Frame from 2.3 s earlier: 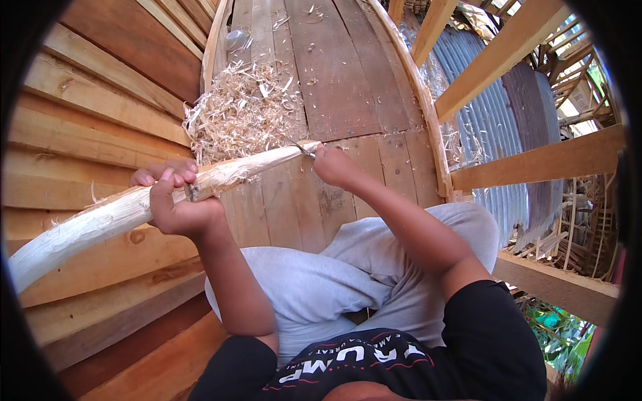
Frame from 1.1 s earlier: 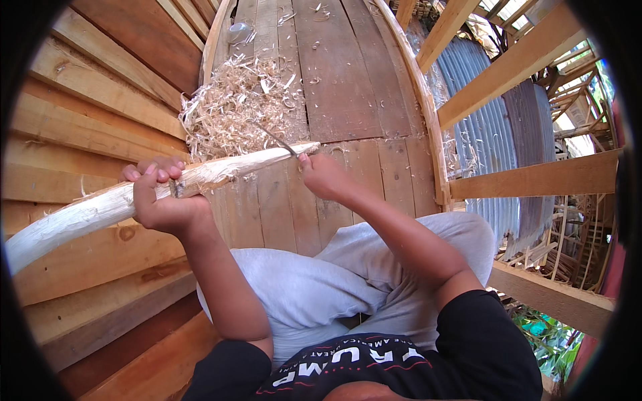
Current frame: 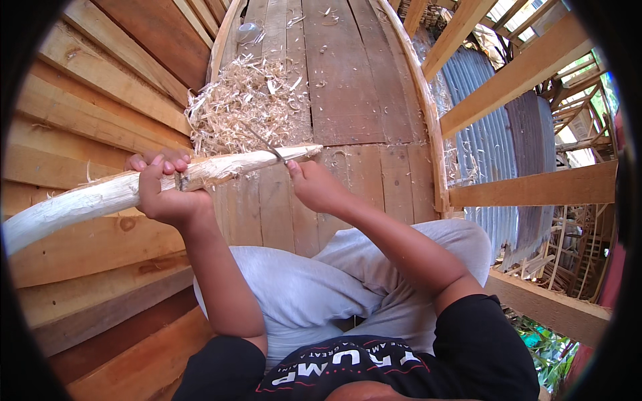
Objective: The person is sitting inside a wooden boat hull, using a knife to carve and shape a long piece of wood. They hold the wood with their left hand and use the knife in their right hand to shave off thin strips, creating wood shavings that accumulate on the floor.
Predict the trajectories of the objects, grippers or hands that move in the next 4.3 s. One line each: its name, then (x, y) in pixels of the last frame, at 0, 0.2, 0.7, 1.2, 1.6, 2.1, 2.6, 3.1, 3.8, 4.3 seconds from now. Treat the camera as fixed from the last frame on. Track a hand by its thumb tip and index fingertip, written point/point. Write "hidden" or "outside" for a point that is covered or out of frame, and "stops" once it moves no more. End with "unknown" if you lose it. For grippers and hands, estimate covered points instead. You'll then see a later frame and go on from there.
carving knife: (274, 152) (325, 139) (270, 153) (308, 145) (307, 144) (307, 147) (308, 149) (307, 146) (320, 144) (319, 145)
left hand: (157, 160)/(144, 165) (162, 151)/(149, 156) (152, 158)/(144, 165) (154, 148)/(146, 154) (154, 151)/(146, 157) stops
right hand: (290, 163)/(300, 182) (331, 146)/(337, 165) (285, 163)/(294, 180) (316, 148)/(325, 172) (311, 151)/(321, 175) (317, 151)/(324, 175) (320, 160)/(331, 183) (321, 164)/(333, 181) (327, 149)/(334, 172) (326, 154)/(335, 175)

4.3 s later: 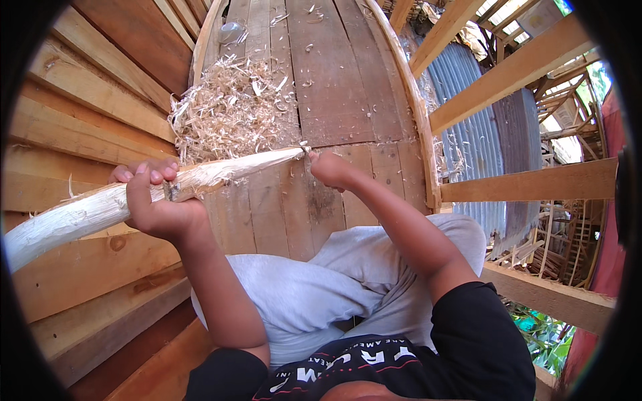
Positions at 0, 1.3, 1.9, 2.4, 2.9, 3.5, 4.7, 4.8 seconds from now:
long pale wooden stick: (150, 192) (129, 190) (162, 175) (172, 169) (163, 164) (122, 202) (110, 285) (109, 286)
carving knife: (304, 149) (262, 163) (246, 169) (247, 172) (247, 172) (350, 134) (348, 147) (348, 147)
left hand: (143, 171)/(130, 175) (76, 256)/(54, 309) unknown
right hand: (312, 157)/(322, 178) (283, 164)/(286, 150) (287, 164)/(289, 148) (290, 164)/(291, 148) (291, 160)/(292, 146) (366, 142)/(369, 135) (325, 162)/(333, 149) (322, 163)/(331, 151)

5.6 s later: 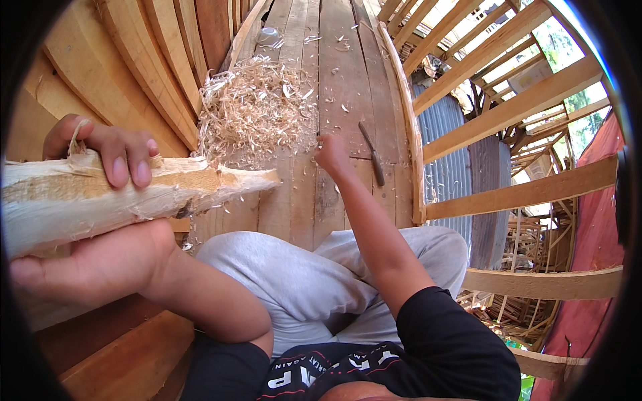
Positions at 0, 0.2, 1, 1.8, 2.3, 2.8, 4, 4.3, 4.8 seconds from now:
long pale wooden stick: (130, 192) (126, 190) (138, 187) (127, 180) (127, 183) (132, 163) (148, 180) (134, 208) (149, 190)
carving knife: (372, 153) (372, 153) (372, 153) (372, 153) (372, 153) (372, 153) (378, 141) (338, 174) (407, 167)
right hand: (321, 146)/(320, 140) (320, 157)/(318, 150) (331, 177)/(343, 169) (317, 159)/(319, 158) (287, 118)/(289, 120) (342, 116)/(340, 113) (370, 150)/(372, 146) (321, 173)/(323, 171) (379, 160)/(380, 159)

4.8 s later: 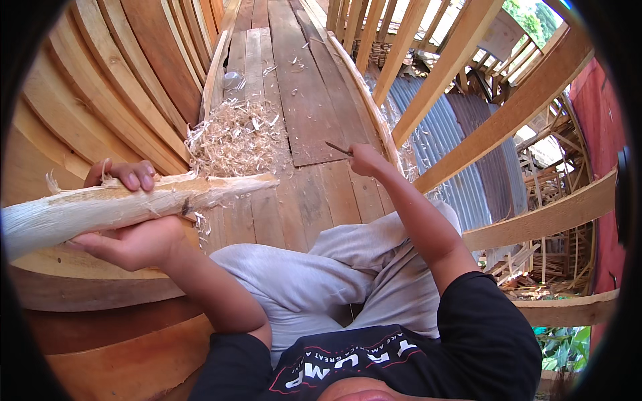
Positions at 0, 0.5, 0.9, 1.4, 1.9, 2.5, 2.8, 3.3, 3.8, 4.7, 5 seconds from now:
long pale wooden stick: (138, 203) (166, 165) (168, 161) (177, 119) (193, 142) (201, 146) (218, 145) (225, 140) (204, 151) (214, 148) (216, 151)
carving knife: (346, 152) (372, 124) (381, 133) (381, 128) (345, 133) (319, 131) (316, 128) (329, 124) (301, 138) (307, 128) (309, 133)
left hand: (69, 249)/(104, 159) (209, 152)/(208, 126) (235, 143)/(223, 127) (241, 103)/(235, 89) (204, 127)/(202, 127) (199, 130)/(197, 136) (214, 131)/(210, 136) (219, 131)/(210, 135) (192, 136)/(186, 141) (214, 134)/(204, 141) (211, 134)/(201, 138)
right hand: (351, 159)/(354, 157) (325, 154)/(328, 151) (310, 151)/(311, 150) (316, 157)/(315, 157) (308, 162)/(311, 173) (306, 156)/(304, 178) (307, 155)/(308, 171) (319, 156)/(320, 171) (302, 159)/(303, 177) (304, 148)/(305, 167) (303, 151)/(304, 172)

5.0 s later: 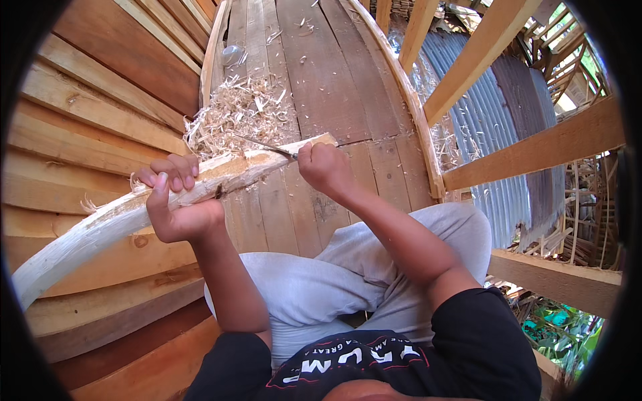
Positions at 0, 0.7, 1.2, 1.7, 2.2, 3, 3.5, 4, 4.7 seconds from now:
long pale wooden stick: (173, 196) (170, 196) (172, 193) (185, 193) (170, 191) (169, 191) (163, 191) (176, 184) (180, 184)
carving knife: (282, 152) (280, 152) (300, 145) (275, 156) (285, 151) (288, 153) (302, 147) (284, 152) (292, 151)
left hand: (159, 181)/(154, 184) (158, 178)/(154, 182) (160, 182)/(154, 186) (158, 184)/(151, 187) (149, 178)/(144, 182) (150, 179)/(147, 182) (158, 174)/(159, 157) (189, 168)/(182, 164) (189, 170)/(185, 175)
right hand: (303, 146)/(309, 168) (303, 148)/(308, 170) (312, 145)/(315, 162) (301, 147)/(307, 166) (303, 147)/(311, 167) (306, 148)/(311, 165) (319, 148)/(324, 157) (304, 151)/(312, 173) (313, 147)/(317, 164)

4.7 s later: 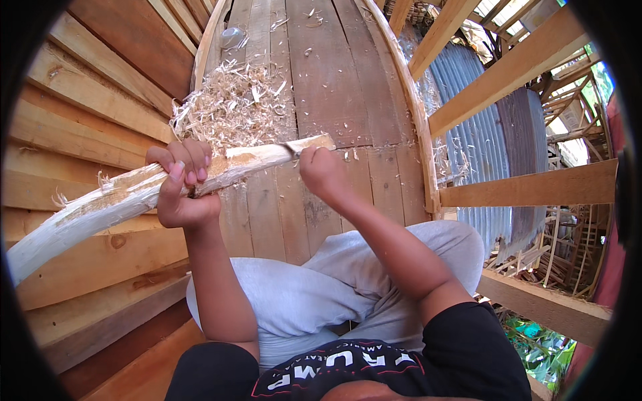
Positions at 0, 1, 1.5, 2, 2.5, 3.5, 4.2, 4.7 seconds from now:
long pale wooden stick: (166, 184) (159, 195) (124, 215) (127, 222) (165, 212) (159, 186) (129, 206) (120, 205)
carving knife: (289, 149) (286, 155) (327, 147) (279, 144) (305, 135) (319, 118) (345, 137) (334, 152)
left hand: (178, 168)/(172, 174) (187, 193)/(174, 185) (200, 192)/(186, 184) (195, 192)/(180, 183) (213, 216)/(195, 203) (181, 186)/(158, 159) (111, 221)/(93, 202) (117, 209)/(101, 187)
right hand: (313, 148)/(314, 165) (306, 147)/(313, 166) (329, 143)/(340, 153) (299, 141)/(305, 164) (329, 137)/(332, 151) (327, 125)/(328, 146) (349, 159)/(351, 155) (354, 172)/(355, 169)

